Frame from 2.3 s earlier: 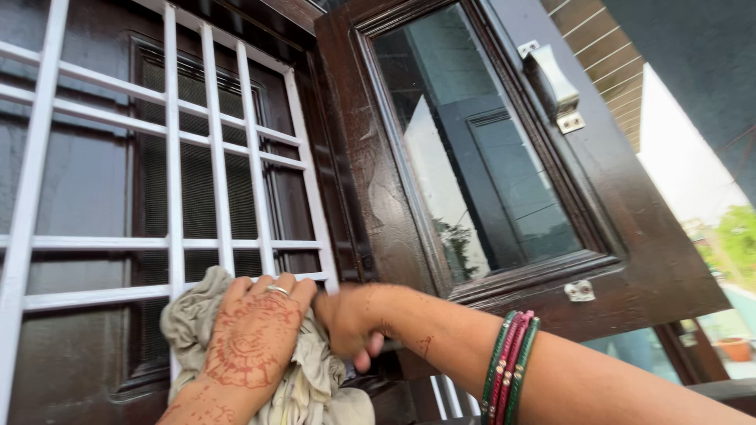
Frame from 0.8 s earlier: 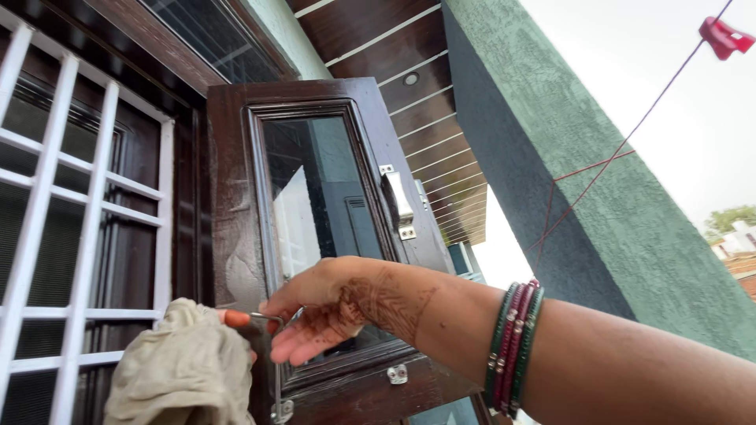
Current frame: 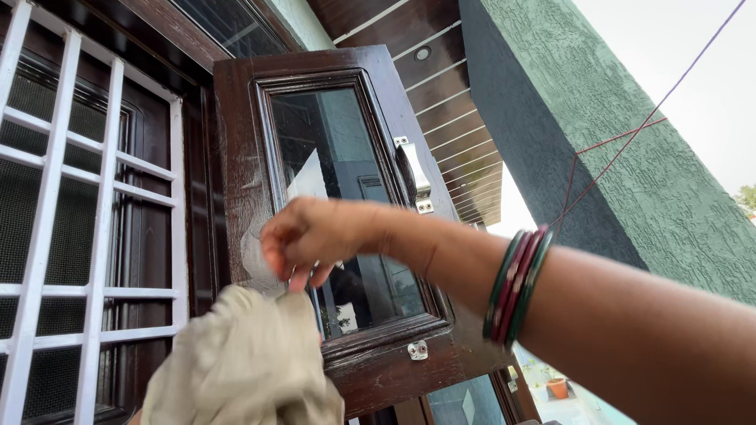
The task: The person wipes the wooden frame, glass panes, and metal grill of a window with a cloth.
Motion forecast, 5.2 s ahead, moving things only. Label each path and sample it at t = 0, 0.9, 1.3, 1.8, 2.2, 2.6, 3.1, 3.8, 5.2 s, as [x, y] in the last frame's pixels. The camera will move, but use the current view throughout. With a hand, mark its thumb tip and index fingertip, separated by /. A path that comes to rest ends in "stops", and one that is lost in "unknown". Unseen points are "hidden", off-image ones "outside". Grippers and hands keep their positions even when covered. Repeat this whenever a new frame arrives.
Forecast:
beige cloth: [246, 364] [366, 378] [369, 378] [372, 373] [348, 366] [178, 348] [62, 418] outside [103, 335]
metal window stay hook: [310, 301] [396, 344] [396, 340] [399, 342] [380, 356] [360, 371] stops
wooden shutter with glass pane: [337, 207] [345, 213] [345, 214] [340, 213] [344, 210] [352, 229] stops
left hand: [298, 321]/[313, 320] [355, 347]/[371, 353] [365, 348]/[373, 354] [370, 342]/[371, 348] [324, 293]/[328, 293] [172, 236]/[162, 216] [105, 386]/[111, 321] outside/[112, 419] outside/[100, 319]
right hand: [286, 267]/[276, 272] [414, 345]/[413, 333] [410, 339]/[413, 325] [412, 344]/[420, 340] [378, 312]/[390, 322] [193, 272]/[183, 246] outside/[129, 382] outside [52, 406]/[139, 365]

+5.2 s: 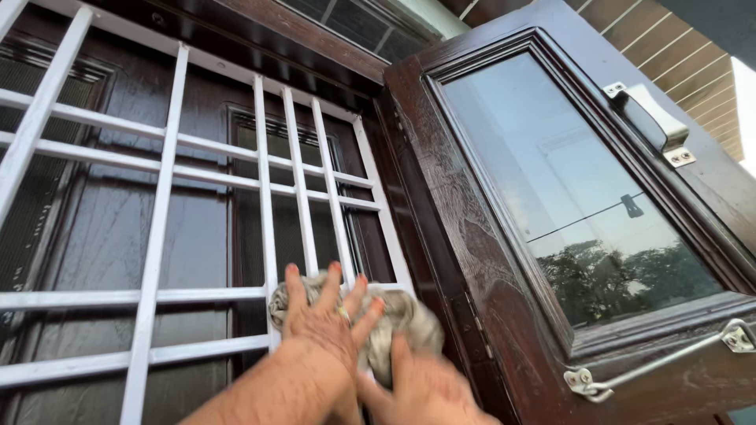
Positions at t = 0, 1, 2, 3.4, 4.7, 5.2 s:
beige cloth: [378, 319] [314, 293] [109, 283] outside outside outside
left hand: outside/[374, 304] [304, 254]/[327, 229] outside/[67, 211] outside [164, 338]/[144, 223] outside/[144, 337]
right hand: [359, 377]/[403, 346] [320, 270]/[346, 251] [87, 309]/[156, 282] outside [84, 303]/[154, 241] outside/[150, 401]

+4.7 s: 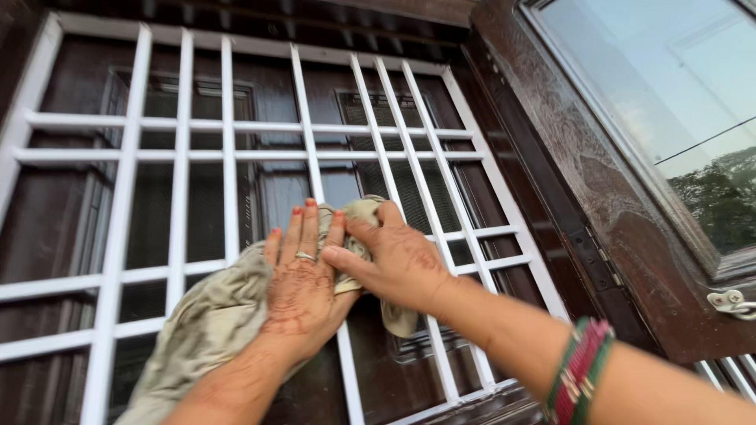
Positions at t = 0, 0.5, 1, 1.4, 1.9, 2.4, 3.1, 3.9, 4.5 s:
beige cloth: [242, 307] [241, 322] [400, 272] [461, 242] [499, 255] [339, 247] [316, 266] [276, 244] [208, 279]
wooden mesh shutter: [408, 201] [408, 201] [408, 201] [408, 201] [408, 201] [408, 201] [416, 211] [381, 222] [381, 222]
wooden mesh shutter: [171, 213] [171, 213] [171, 213] [171, 213] [171, 213] [171, 213] [132, 201] [57, 196] [57, 196]
left hand: [369, 281]/[341, 206] [352, 382]/[366, 279] [247, 302]/[297, 251] [416, 259]/[432, 193] [453, 296]/[466, 276] [298, 214]/[313, 194] [297, 229]/[295, 182] [214, 113]/[187, 67] [214, 248]/[192, 175]
right hand: [329, 261]/[346, 217] [382, 374]/[376, 319] [484, 232]/[477, 210] [473, 256]/[475, 192] [492, 273]/[491, 242] [393, 272]/[384, 226] [319, 225]/[326, 243] [279, 150]/[279, 119] [236, 259]/[236, 250]

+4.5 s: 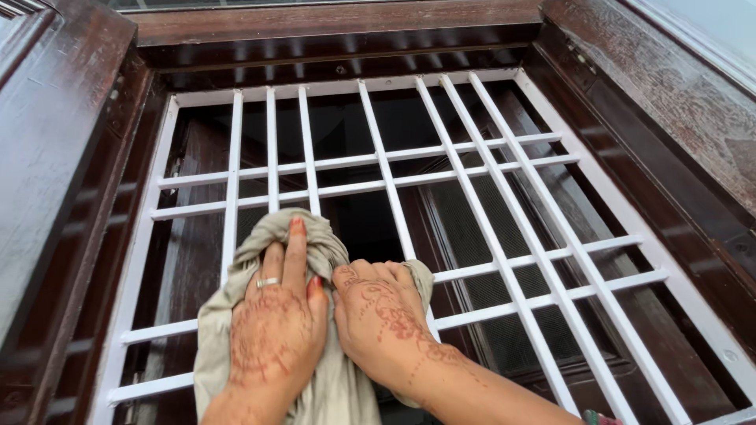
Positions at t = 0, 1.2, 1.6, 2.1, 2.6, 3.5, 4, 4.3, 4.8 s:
beige cloth: [313, 319] [309, 334] [265, 288] [249, 271] [234, 342] [460, 245] [445, 210] [451, 219] [512, 262]
left hand: [315, 287]/[291, 217] [298, 252]/[257, 209] [264, 287]/[202, 221] [212, 217]/[180, 183] [222, 289]/[179, 238] [452, 213]/[439, 134] [450, 177]/[440, 107] [468, 180]/[453, 126] [523, 277]/[491, 197]
right hand: [338, 297]/[335, 287] [298, 248]/[321, 239] [257, 301]/[254, 248] [206, 220]/[223, 162] [236, 297]/[214, 263] [482, 194]/[492, 174] [450, 151]/[462, 133] [468, 149]/[474, 145] [534, 231]/[533, 224]

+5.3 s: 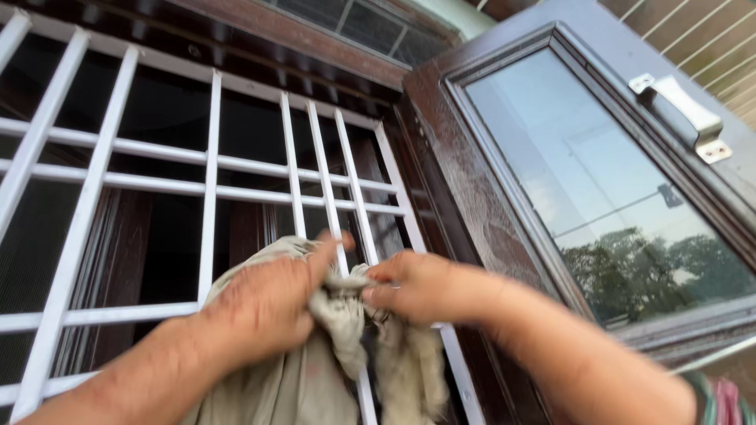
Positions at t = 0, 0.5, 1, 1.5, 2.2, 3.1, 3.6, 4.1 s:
beige cloth: [325, 342] [355, 265] [367, 234] [364, 200] [353, 138] [365, 213] [381, 272] [274, 187]
left hand: [313, 312]/[331, 239] [320, 168]/[325, 173] [379, 237]/[362, 190] [366, 190]/[350, 148] [340, 123]/[331, 113] [359, 229]/[348, 175] [363, 288]/[366, 249] [275, 224]/[255, 160]
right hand: [367, 299]/[367, 293] [348, 223]/[364, 209] [396, 243]/[406, 216] [375, 204]/[388, 176] [350, 124]/[355, 117] [374, 217]/[383, 191] [396, 269]/[407, 273] [281, 224]/[299, 187]

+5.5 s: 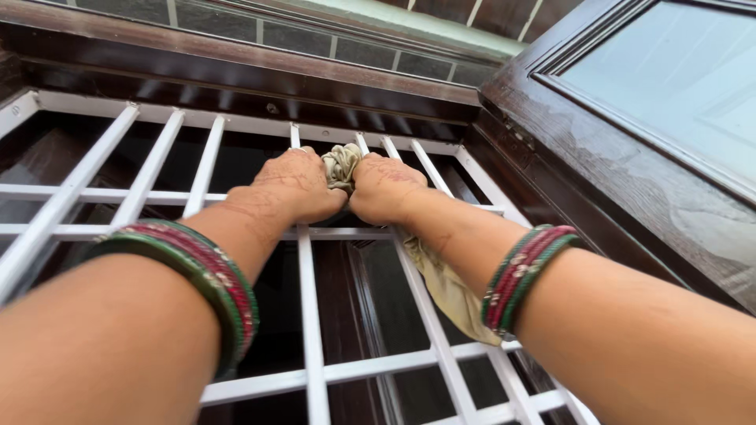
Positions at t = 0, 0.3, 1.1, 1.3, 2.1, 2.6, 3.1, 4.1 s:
beige cloth: [396, 230] [393, 241] [401, 296] [367, 273] [241, 218] [127, 172] [148, 151] [86, 287]
left hand: [339, 196]/[314, 181] [322, 220]/[325, 198] [328, 234]/[308, 187] [323, 298]/[307, 213] [184, 156]/[164, 138] [103, 169]/[38, 127] [122, 127]/[77, 91] [18, 186]/outside
right hand: [362, 192]/[366, 187] [373, 221]/[372, 223] [342, 220]/[363, 224] [333, 292]/[344, 297] [242, 173]/[256, 178] [165, 135]/[161, 116] [156, 86]/[152, 86] outside/[56, 181]

